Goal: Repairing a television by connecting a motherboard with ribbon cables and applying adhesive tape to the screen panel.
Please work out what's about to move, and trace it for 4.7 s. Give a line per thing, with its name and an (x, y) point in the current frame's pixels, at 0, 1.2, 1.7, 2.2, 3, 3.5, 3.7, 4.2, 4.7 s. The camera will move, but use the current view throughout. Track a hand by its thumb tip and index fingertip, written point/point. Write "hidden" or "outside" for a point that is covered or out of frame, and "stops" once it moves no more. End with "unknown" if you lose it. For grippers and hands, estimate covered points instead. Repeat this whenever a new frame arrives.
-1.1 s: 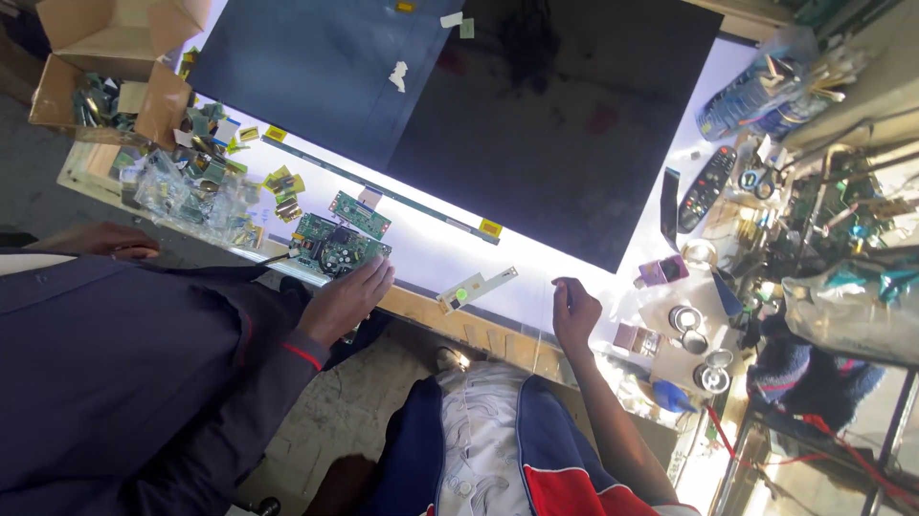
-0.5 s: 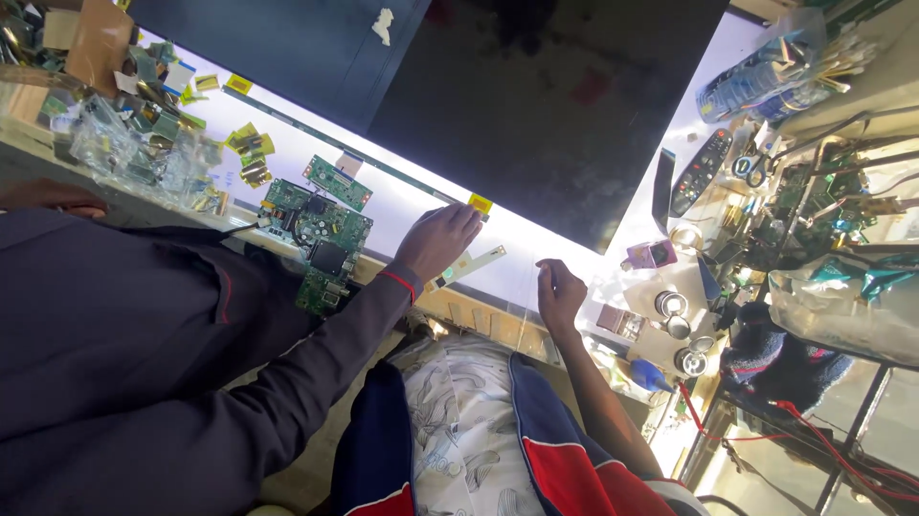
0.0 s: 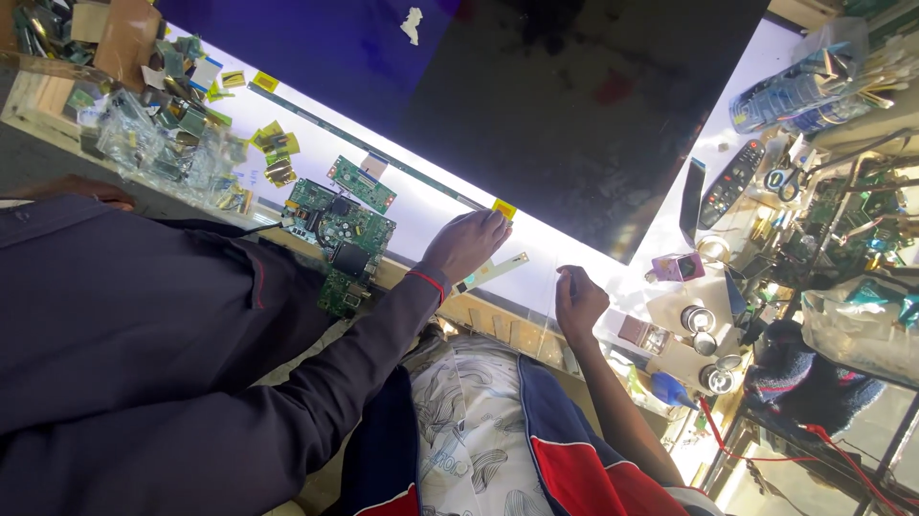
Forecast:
left hand: (485, 235)/(494, 227) (472, 239)/(494, 227) (473, 239)/(488, 229) (477, 241)/(492, 230) (468, 232)/(491, 224) (445, 90)/(453, 90) (465, 51)/(468, 51) (417, 15)/(405, 22) (306, 103)/(301, 102)

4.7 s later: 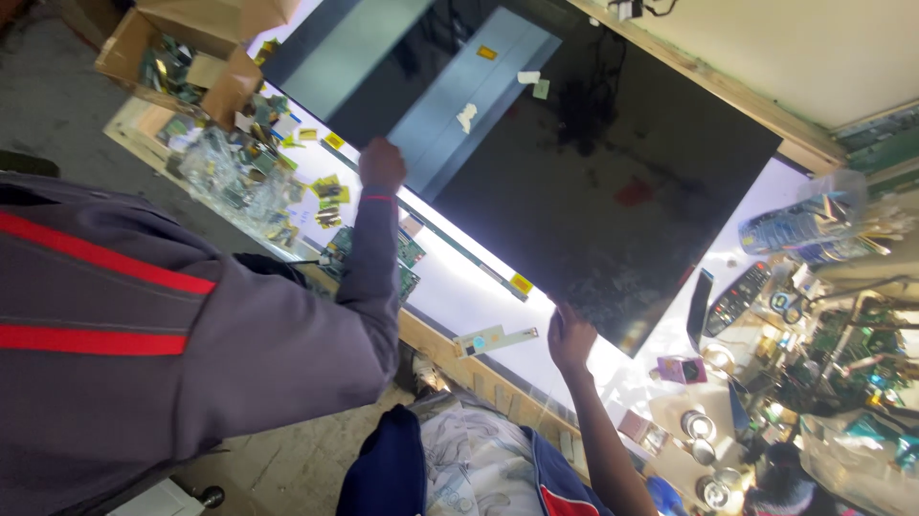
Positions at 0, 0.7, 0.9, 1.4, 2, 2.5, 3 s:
left hand: (367, 163)/(362, 161) (381, 319)/(379, 306) (401, 418)/(401, 403) (508, 139)/(515, 147) (395, 147)/(394, 141) (350, 201)/(350, 196) (392, 229)/(406, 233)
right hand: (556, 311)/(553, 298) (552, 312)/(552, 308) (539, 305)/(544, 307) (518, 295)/(536, 307) (518, 296)/(535, 312) (520, 298)/(537, 311) (530, 283)/(546, 309)

